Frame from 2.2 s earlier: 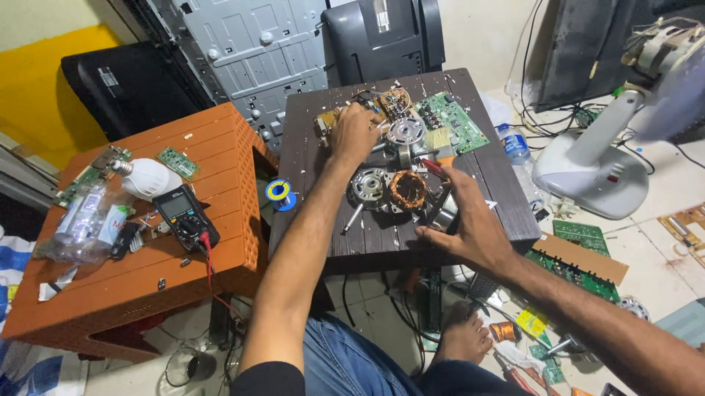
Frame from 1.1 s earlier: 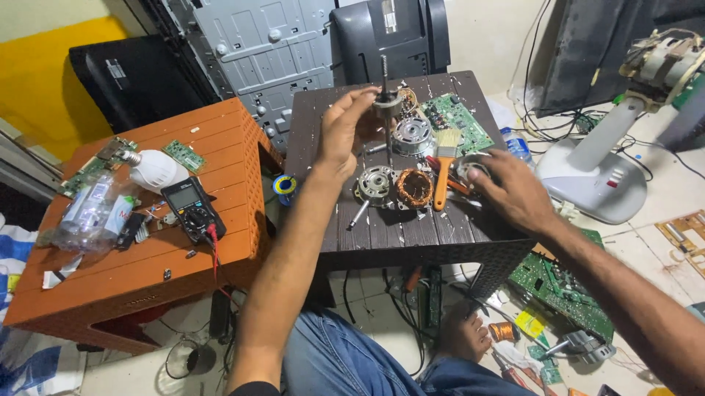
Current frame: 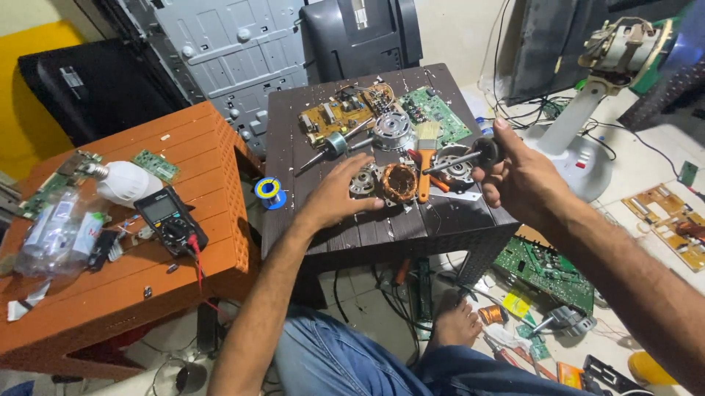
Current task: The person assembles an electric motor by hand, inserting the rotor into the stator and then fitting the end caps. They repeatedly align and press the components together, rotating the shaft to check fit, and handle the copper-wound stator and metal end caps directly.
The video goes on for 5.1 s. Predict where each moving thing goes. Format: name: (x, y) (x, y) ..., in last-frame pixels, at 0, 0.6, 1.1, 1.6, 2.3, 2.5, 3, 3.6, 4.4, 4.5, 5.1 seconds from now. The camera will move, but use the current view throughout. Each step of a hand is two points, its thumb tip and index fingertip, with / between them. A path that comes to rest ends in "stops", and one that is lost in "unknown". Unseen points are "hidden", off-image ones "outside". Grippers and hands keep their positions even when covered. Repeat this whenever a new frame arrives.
metal rotor with long shaft: (485, 152) (490, 131) (433, 129) (414, 135) (395, 137) (393, 138) (396, 137) (387, 140) (390, 141) (389, 140) (384, 136)
metal end cap with side rod: (363, 181) (324, 121) (374, 119) (352, 102) (369, 116) (371, 117) (376, 118) (370, 135) (375, 133) stops
left hand: (382, 207)/(373, 158) (308, 128)/(327, 103) (349, 117)/(370, 107) (345, 122)/(356, 79) (357, 127)/(347, 86) (363, 130)/(342, 87) (379, 144)/(388, 99) (386, 178)/(396, 109) (397, 176)/(397, 114) (396, 173)/(396, 114) (391, 170)/(392, 112)
right hand: (504, 118)/(478, 151) (494, 128)/(481, 116) (423, 149)/(434, 111) (401, 150)/(407, 126) (406, 158)/(407, 151) (407, 154)/(411, 145) (409, 141)/(407, 152) (403, 151)/(401, 133) (403, 150)/(400, 128) (402, 148)/(399, 127) (396, 147)/(393, 127)

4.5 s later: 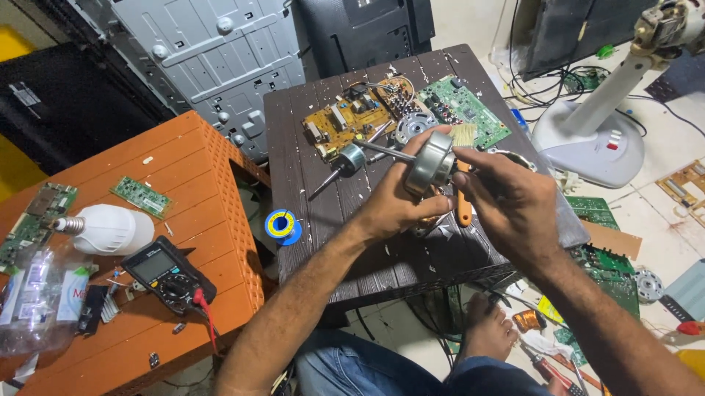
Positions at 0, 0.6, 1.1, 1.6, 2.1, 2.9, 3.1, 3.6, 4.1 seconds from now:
metal rotor with long shaft: (444, 167) (438, 164) (433, 158) (431, 153) (430, 151) (435, 155) (426, 151) (404, 136) (398, 135)
metal end cap with side rod: (427, 163) (423, 158) (415, 151) (416, 148) (415, 145) (420, 147) (410, 144) (388, 135) (387, 135)
copper-wound stator: (430, 222) (430, 222) (430, 222) (430, 222) (430, 222) (430, 222) (430, 222) (430, 222) (417, 211)
left hand: (452, 206)/(443, 127) (443, 200)/(439, 126) (447, 193)/(432, 118) (440, 193)/(432, 115) (437, 191)/(430, 119) (438, 189)/(430, 117) (432, 188)/(419, 117) (424, 174)/(408, 127) (352, 116)/(407, 127)
right hand: (461, 178)/(457, 151) (454, 178)/(450, 153) (461, 175)/(466, 172) (483, 157)/(471, 203) (484, 154)/(471, 181) (482, 155)/(475, 190) (462, 174)/(467, 164) (457, 183)/(455, 162) (405, 240)/(410, 181)

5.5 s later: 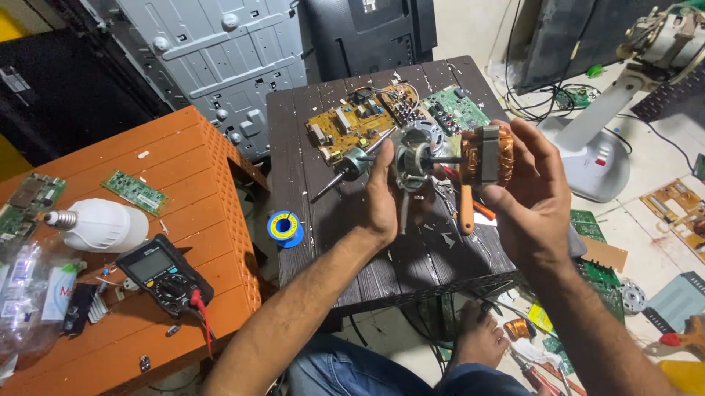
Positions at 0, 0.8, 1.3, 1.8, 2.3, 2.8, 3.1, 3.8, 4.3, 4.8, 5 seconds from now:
metal rotor with long shaft: (419, 160) (416, 160) (415, 160) (419, 161) (427, 179) (410, 171) (420, 165) hidden hidden hidden hidden
metal end cap with side rod: (412, 161) (410, 170) (408, 160) (414, 160) (420, 178) (405, 171) (413, 165) (415, 178) (413, 177) stops
copper-wound stator: (487, 156) (446, 171) (468, 166) (498, 171) (461, 178) (442, 177) (449, 168) (430, 178) (428, 179) (427, 181) (426, 185)
left hand: (383, 145)/(429, 150) (383, 182)/(410, 152) (379, 146)/(426, 139) (386, 145)/(428, 142) (400, 155)/(431, 155) (390, 131)/(432, 162) (393, 146)/(440, 151) (403, 167)/(438, 139) (404, 150)/(453, 151) (407, 158)/(453, 147) (402, 158)/(459, 156)
right hand: (486, 200)/(516, 125) (421, 212)/(461, 150) (442, 209)/(493, 133) (560, 134)/(491, 147) (520, 133)/(478, 141) (419, 210)/(464, 132) (429, 208)/(473, 125) (432, 216)/(445, 148) (432, 217)/(448, 150) (432, 220)/(447, 152) (427, 217)/(443, 153)

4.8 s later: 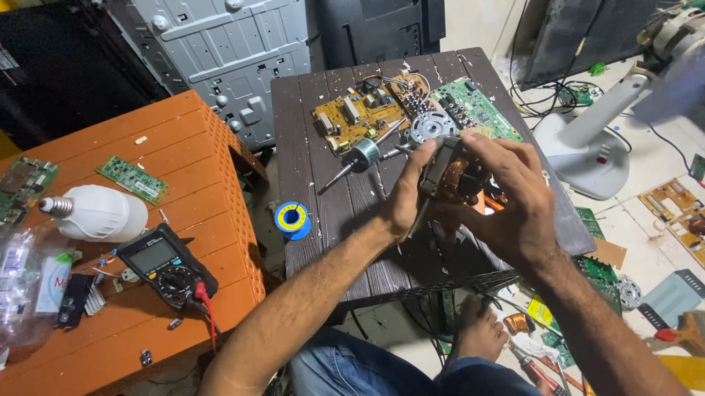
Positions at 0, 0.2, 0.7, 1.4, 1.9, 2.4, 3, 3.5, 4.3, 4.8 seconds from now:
metal rotor with long shaft: hidden hidden hidden (464, 199) (432, 149) (451, 159) hidden hidden hidden hidden
metal end cap with side rod: (426, 172) (425, 173) (418, 196) (428, 200) (415, 170) (424, 177) (425, 185) (423, 161) stops
copper-wound stator: (451, 172) (448, 175) (447, 182) (460, 194) (429, 148) (447, 160) (435, 173) (452, 163) (448, 163) (443, 160)
round vented metal end cap: (544, 181) (544, 181) (544, 181) (544, 181) (519, 187) (533, 185) (473, 178) (488, 174) (476, 173) (466, 177)
left hand: (423, 148)/(467, 139) (419, 148)/(475, 149) (429, 160)/(472, 173) (437, 176)/(468, 179) (403, 138)/(447, 140) (423, 144)/(458, 140) (432, 147)/(456, 155) (442, 163)/(454, 145) stops
right hand: (443, 213)/(465, 144) (438, 211)/(461, 145) (431, 210)/(452, 143) (452, 222)/(476, 142) (516, 229)/(518, 173) (580, 153)/(544, 162) (509, 142)/(492, 138) (467, 216)/(508, 130) (456, 212)/(496, 135) (457, 220)/(485, 139)

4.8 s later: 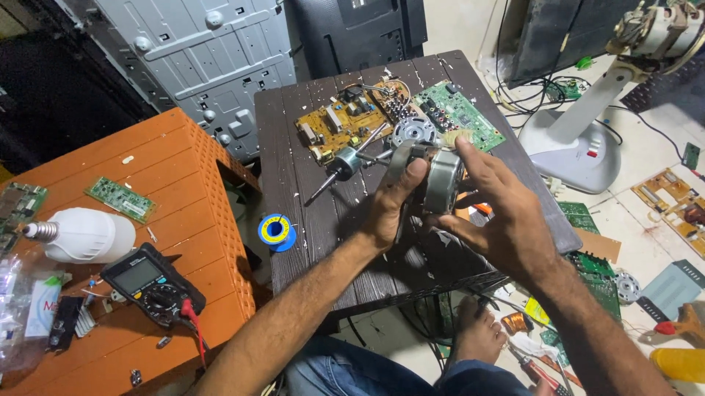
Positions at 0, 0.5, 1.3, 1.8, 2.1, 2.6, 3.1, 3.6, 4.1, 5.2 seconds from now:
metal rotor with long shaft: hidden hidden hidden hidden hidden hidden (486, 224) (489, 212) (507, 223) (515, 216)
metal end cap with side rod: (399, 166) (400, 172) (402, 167) (408, 174) (426, 182) (469, 178) (421, 206) (418, 204) (432, 209) (444, 209)
copper-wound stator: (421, 166) (421, 169) (423, 167) (424, 181) (439, 191) (487, 185) (430, 208) (429, 205) (441, 213) (453, 212)
round vented metal end cap: (443, 183) (441, 190) (443, 185) (448, 185) (464, 202) (519, 197) (461, 217) (460, 211) (473, 220) (486, 219)
left hand: (418, 171)/(432, 146) (418, 179)/(417, 138) (419, 186)/(434, 144) (387, 176)/(429, 137) (397, 166)/(453, 144) (445, 184)/(431, 145) (458, 212)/(436, 208) (448, 211)/(427, 214) (452, 233)/(461, 162) (458, 251)/(469, 183)
right hand: (440, 225)/(459, 145) (436, 229)/(457, 154) (430, 228)/(462, 145) (437, 225)/(469, 151) (426, 239)/(470, 156) (466, 213)/(520, 141) (426, 238)/(466, 164) (425, 237)/(466, 160) (447, 248)/(471, 172) (458, 270)/(479, 165)

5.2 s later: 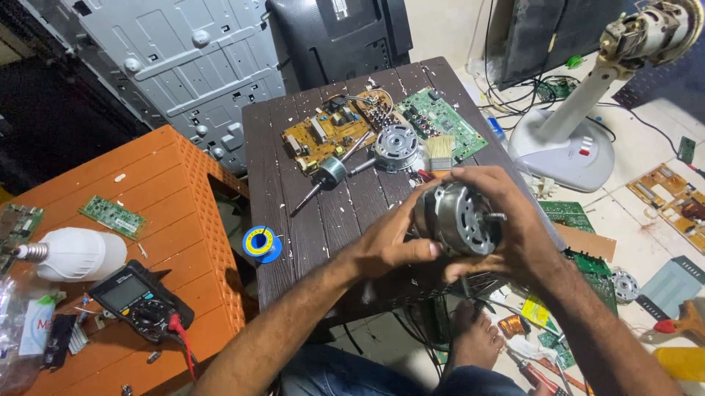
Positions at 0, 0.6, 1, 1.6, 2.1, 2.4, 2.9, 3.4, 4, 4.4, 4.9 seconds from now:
metal rotor with long shaft: (493, 217) (501, 246) (500, 250) (492, 254) (487, 249) (488, 250) (476, 258) (464, 266) (472, 241) (446, 237) (443, 243)
metal end cap with side rod: (425, 212) (426, 218) (426, 220) (422, 222) (417, 221) (418, 221) (404, 231) (409, 235) (411, 221) (394, 236) (391, 239)
copper-wound stator: (434, 215) (434, 226) (433, 229) hidden hidden hidden hidden hidden (421, 217) hidden hidden
round vented metal end cap: (466, 220) (469, 242) (468, 248) (464, 253) (457, 248) (457, 249) (443, 238) (454, 249) (456, 234) (431, 233) (427, 236)
left hand: (439, 253)/(450, 185) (434, 259)/(449, 168) (427, 255)/(450, 174) (419, 236)/(455, 183) (412, 236)/(447, 193) (413, 232)/(444, 187) (431, 261)/(443, 191) (433, 274)/(446, 195) (436, 255)/(442, 184) (377, 206)/(421, 199) (377, 199)/(417, 201)
right hand: (442, 271)/(456, 168) (438, 279)/(457, 199) (437, 284)/(452, 205) (440, 302)/(441, 212) (440, 295)/(440, 211) (433, 282)/(439, 208) (419, 294)/(426, 201) (478, 268)/(460, 202) (472, 247)/(455, 181) (447, 246)/(432, 200) (439, 251)/(437, 188)

